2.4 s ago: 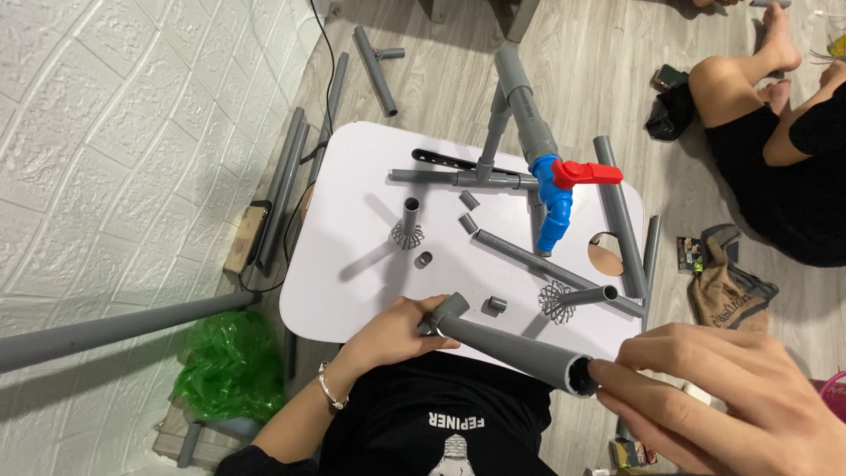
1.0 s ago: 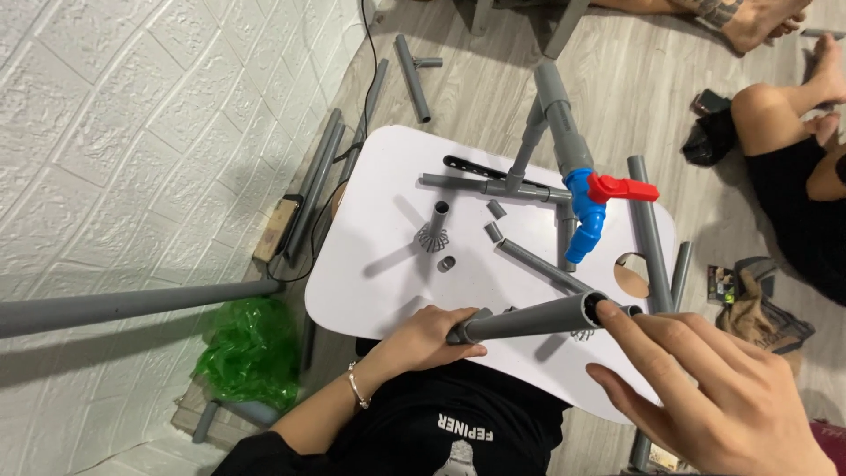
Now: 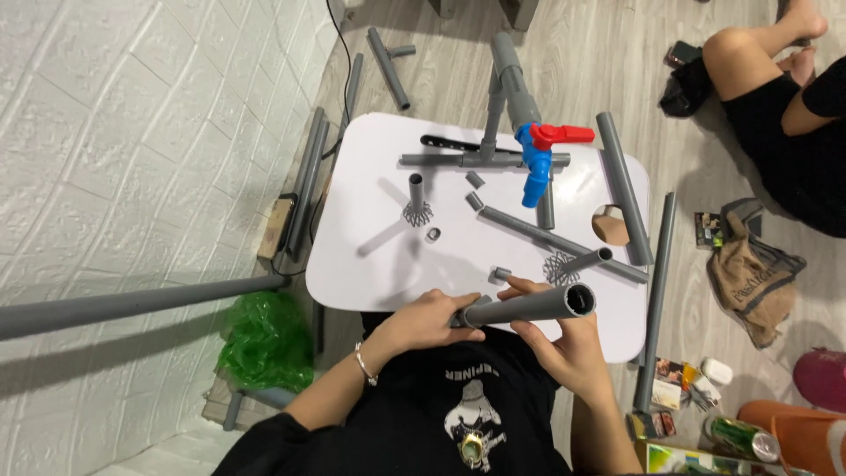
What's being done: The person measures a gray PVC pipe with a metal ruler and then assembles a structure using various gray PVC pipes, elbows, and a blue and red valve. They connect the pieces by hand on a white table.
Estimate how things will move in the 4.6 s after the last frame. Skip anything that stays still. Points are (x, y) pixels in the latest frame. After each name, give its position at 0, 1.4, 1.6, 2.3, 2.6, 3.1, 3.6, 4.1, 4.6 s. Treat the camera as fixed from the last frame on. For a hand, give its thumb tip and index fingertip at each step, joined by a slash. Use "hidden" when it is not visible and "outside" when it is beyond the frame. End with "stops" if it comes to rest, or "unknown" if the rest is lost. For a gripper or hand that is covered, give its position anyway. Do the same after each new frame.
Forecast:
long gray PVC pipe with T-fitting: (516, 309) (683, 329) (730, 296) (641, 334) (676, 341) (661, 345) (663, 353) (658, 320) (648, 313)
metal ruler-like blade with black grip: hidden hidden hidden (477, 317) (504, 320) (481, 330) (488, 319) (489, 320) (478, 316)
left hand: (480, 338)/(476, 298) (502, 314)/(530, 308) (489, 294)/(512, 295) (465, 273)/(502, 308) (474, 297)/(493, 323) (475, 334)/(476, 333) (467, 320)/(473, 311) (485, 329)/(482, 337) (496, 329)/(484, 337)
right hand: (512, 326)/(512, 286) (643, 302)/(722, 319) (680, 322)/(766, 280) (567, 316)/(561, 311) (681, 332)/(670, 324) (639, 333)/(621, 318) (642, 346)/(624, 331) (623, 308)/(608, 300) (587, 305)/(579, 296)

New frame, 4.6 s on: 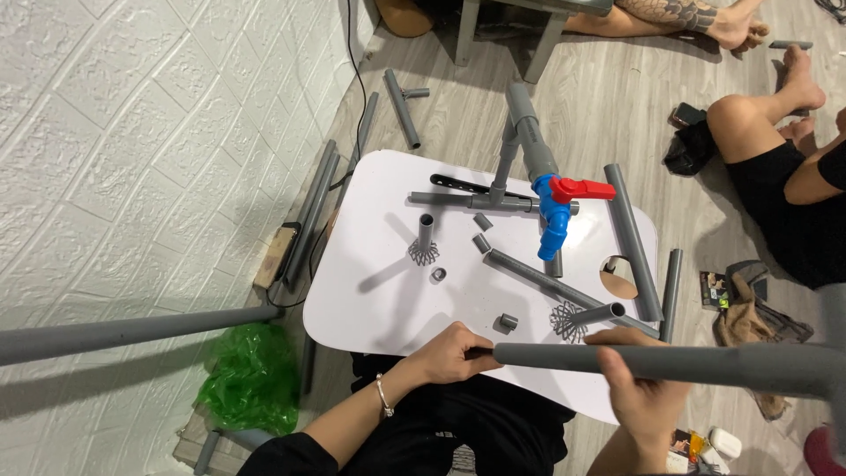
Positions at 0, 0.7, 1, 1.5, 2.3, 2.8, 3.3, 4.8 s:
long gray PVC pipe with T-fitting: (661, 362) (749, 407) (739, 399) (728, 394) (736, 403) (734, 407) (729, 411) (674, 285)
metal ruler-like blade with black grip: (485, 352) (547, 375) (549, 360) (548, 358) (556, 371) (554, 364) (555, 364) (514, 344)
left hand: (503, 366)/(490, 373) (507, 374)/(487, 381) (504, 363)/(496, 370) (504, 358)/(493, 368) (509, 371)/(520, 365) (517, 362)/(500, 370) (518, 363)/(500, 370) (510, 352)/(500, 358)
right hand: (599, 350)/(591, 339) outside/(802, 367) (767, 404)/(762, 378) (693, 404)/(717, 374) (711, 415)/(669, 375) (689, 405)/(650, 375) (666, 415)/(659, 364) (546, 345)/(549, 309)

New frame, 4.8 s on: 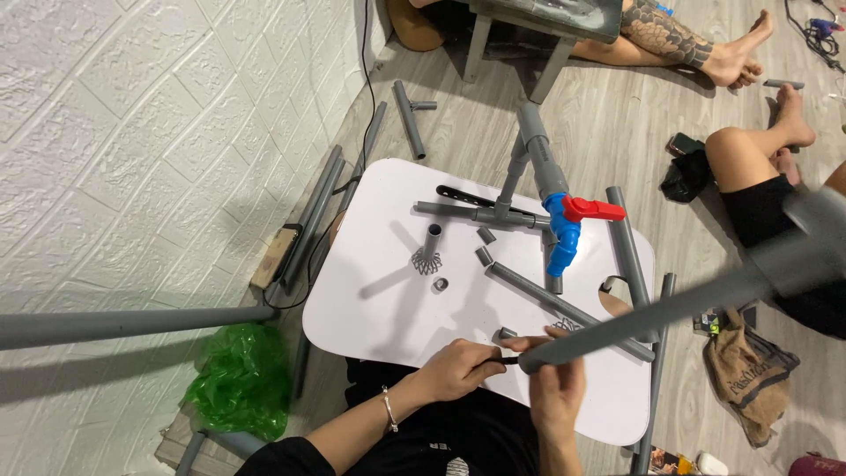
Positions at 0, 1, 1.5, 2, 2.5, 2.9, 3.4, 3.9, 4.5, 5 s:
long gray PVC pipe with T-fitting: (668, 311) (727, 401) (727, 389) (737, 422) (757, 429) (715, 440) (633, 395) (639, 395) (712, 399) (731, 429)
metal ruler-like blade with black grip: (508, 361) (550, 372) (556, 380) (558, 376) (564, 356) (553, 342) (551, 346) stops
right hand: (540, 363)/(545, 328) (691, 408)/(729, 349) (676, 394)/(708, 336) (734, 437)/(764, 377) outside/(789, 459) (583, 385)/(579, 386) (547, 373)/(543, 383) (550, 374)/(545, 366) (631, 403)/(634, 388) (677, 418)/(675, 435)

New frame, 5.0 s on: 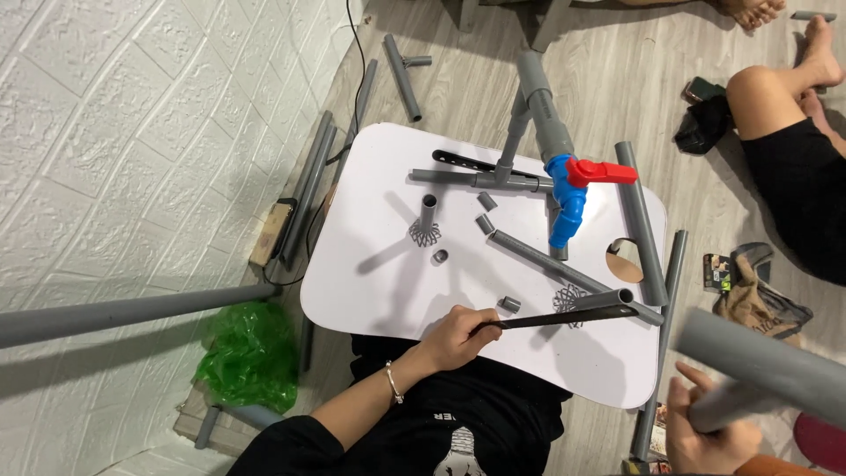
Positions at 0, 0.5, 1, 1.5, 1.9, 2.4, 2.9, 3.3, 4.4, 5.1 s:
long gray PVC pipe with T-fitting: (738, 398) (727, 380) (689, 367) (684, 364) (693, 360) (677, 348) (786, 425) (676, 355) (815, 440) (730, 383)
right hand: (682, 388)/(679, 405) (680, 391)/(685, 389) (669, 387)/(679, 401) (658, 380)/(674, 397) (660, 380)/(678, 391) (644, 382)/(659, 367) (699, 394)/(695, 385) (638, 385)/(651, 371) (727, 405)/(734, 392) (657, 394)/(663, 418)

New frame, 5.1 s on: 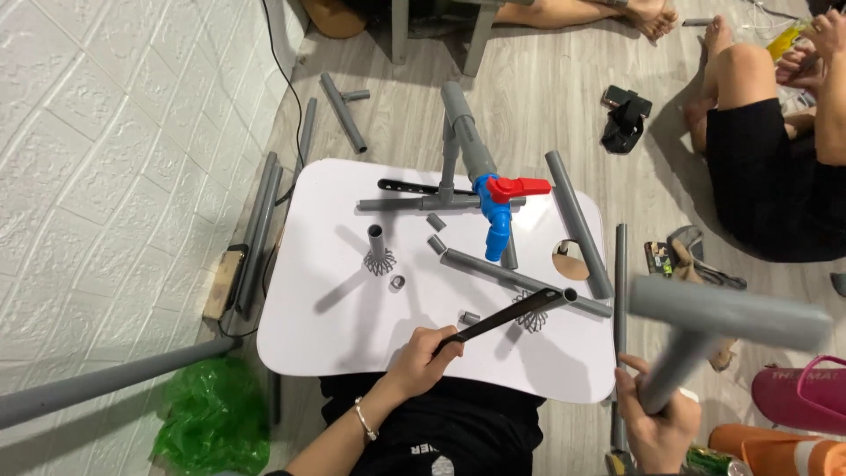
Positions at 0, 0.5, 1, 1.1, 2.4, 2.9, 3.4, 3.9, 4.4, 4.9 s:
long gray PVC pipe with T-fitting: (681, 357) (620, 350) (701, 367) (670, 365) (655, 329) (603, 293) (593, 267) (569, 269) (563, 268) (562, 284)
metal ruler-like blade with black grip: (494, 321) (491, 323) (501, 326) (502, 331) (498, 312) (461, 282) (448, 270) (468, 289) (464, 278) (468, 268)
left hand: (467, 344)/(459, 360) (466, 346)/(459, 361) (468, 348)/(461, 361) (468, 349)/(459, 363) (451, 346)/(453, 356) (417, 329)/(416, 332) (405, 314)/(416, 283) (421, 309)/(424, 293) (422, 304)/(425, 285) (424, 304)/(424, 282)
right hand: (619, 378)/(628, 401) (606, 386)/(614, 386) (632, 380)/(642, 363) (622, 386)/(629, 373) (594, 380)/(601, 353) (591, 339)/(588, 332) (579, 335)/(592, 316) (577, 330)/(591, 315) (573, 321)/(583, 306) (617, 336)/(612, 330)

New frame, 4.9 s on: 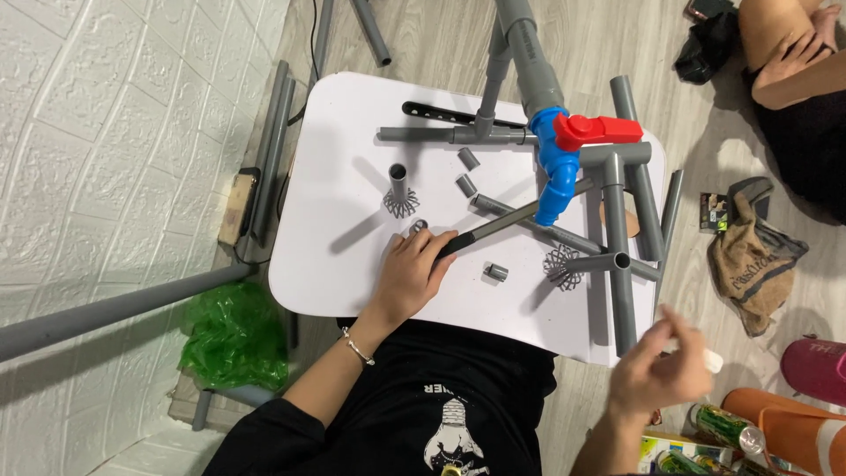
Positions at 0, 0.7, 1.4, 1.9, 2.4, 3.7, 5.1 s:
metal ruler-like blade with black grip: (506, 219) (505, 227) (496, 220) (484, 225) stops
short gray pipe with flared lattice base: (399, 190) (399, 190) (399, 190) (399, 190) (399, 190) (399, 196) (501, 274)
small gray PVC sleeve: (496, 272) (491, 251) (479, 254) (397, 239) (362, 183) hidden (421, 216)
left hand: (452, 255)/(454, 231) (455, 259)/(457, 238) (459, 280)/(457, 247) (398, 249)/(395, 237) (367, 195)/(363, 192) (400, 197)/(390, 202) (435, 228)/(444, 211)
right hand: (671, 311)/(667, 304) (480, 255)/(493, 242) (477, 261)/(482, 250) (424, 247)/(428, 229) (414, 217)/(425, 183) (384, 193)/(389, 181) (484, 279)/(501, 256)

